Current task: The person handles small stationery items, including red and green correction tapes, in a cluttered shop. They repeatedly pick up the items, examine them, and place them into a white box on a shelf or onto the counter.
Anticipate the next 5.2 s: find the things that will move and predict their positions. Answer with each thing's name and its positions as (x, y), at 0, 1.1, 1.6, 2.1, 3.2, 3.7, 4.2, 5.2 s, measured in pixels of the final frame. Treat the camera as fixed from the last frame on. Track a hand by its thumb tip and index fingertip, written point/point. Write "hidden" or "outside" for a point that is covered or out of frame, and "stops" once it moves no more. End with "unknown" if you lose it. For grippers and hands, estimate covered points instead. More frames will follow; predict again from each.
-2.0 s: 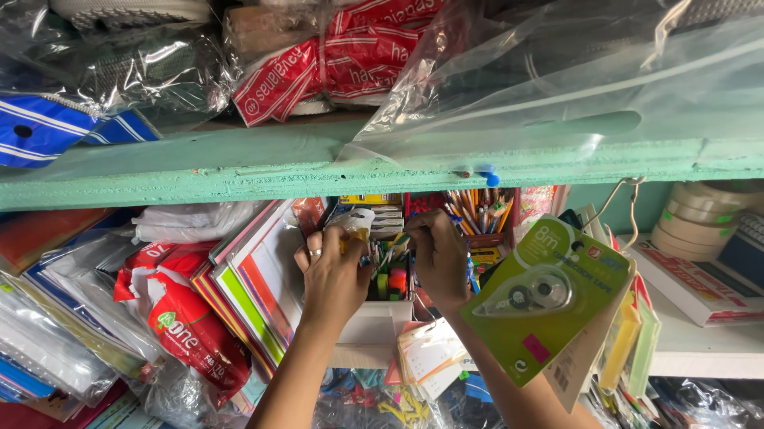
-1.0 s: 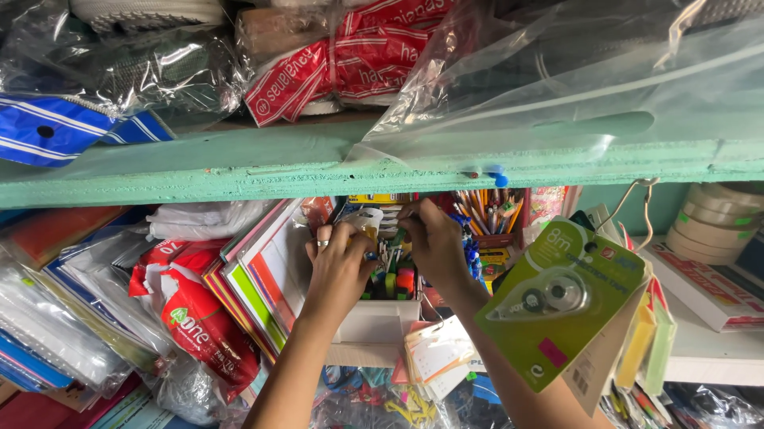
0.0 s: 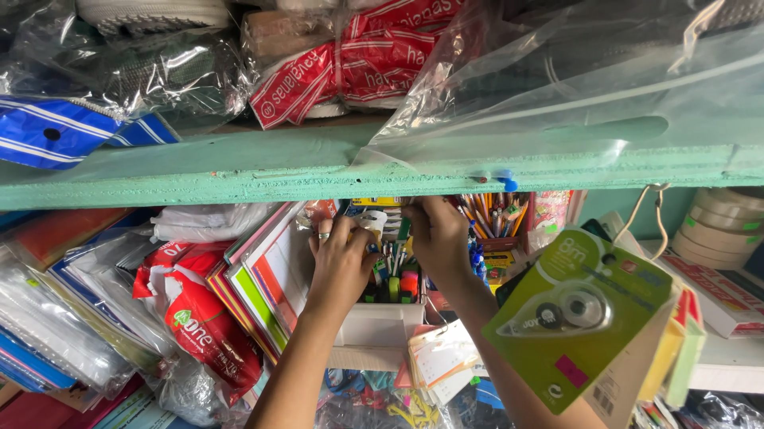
small yellow packet with white top: (369, 226) (368, 224) (368, 225) (356, 237) (366, 223) (369, 221) (379, 218) (372, 234)
slim green correction tape pen: (403, 229) (390, 242) (382, 265) (390, 263) (398, 243) (401, 252) (403, 264) (403, 264)
left hand: (376, 258)/(371, 243) (378, 250)/(371, 237) (370, 250)/(374, 241) (361, 263)/(363, 252) (379, 258)/(387, 241) (383, 256)/(395, 232) (390, 236)/(389, 210) (396, 256)/(415, 239)
right hand: (408, 211)/(407, 203) (397, 225)/(390, 216) (387, 249)/(381, 243) (393, 248)/(390, 245) (407, 223)/(408, 220) (411, 227)/(410, 223) (414, 228)/(412, 227) (438, 237)/(432, 236)

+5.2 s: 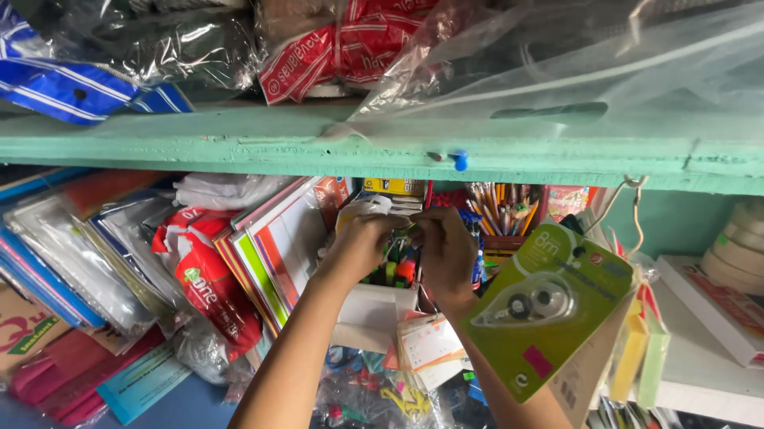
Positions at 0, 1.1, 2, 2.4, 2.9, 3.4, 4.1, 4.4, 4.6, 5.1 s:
small yellow packet with white top: (364, 211) (357, 202) (357, 202) (355, 193) (358, 192) (361, 191) (356, 191) (342, 202) stops
slim green correction tape pen: (395, 251) hidden hidden hidden hidden (375, 224) (377, 237) stops
left hand: (386, 235)/(406, 219) (377, 231)/(380, 211) (370, 247)/(368, 223) (367, 238)/(376, 212) (367, 216)/(377, 196) (365, 228)/(376, 205) (361, 221)/(367, 198) (339, 226)/(333, 211) (342, 233)/(335, 220) (346, 237)/(343, 231)
right hand: (426, 217)/(420, 216) (490, 209)/(490, 207) (422, 203)/(424, 200) (418, 201)/(421, 199) (395, 195)/(394, 189) (388, 205)/(386, 195) (379, 227)/(378, 218) (375, 217)/(377, 214) (372, 221)/(371, 217) (386, 221)/(369, 213)

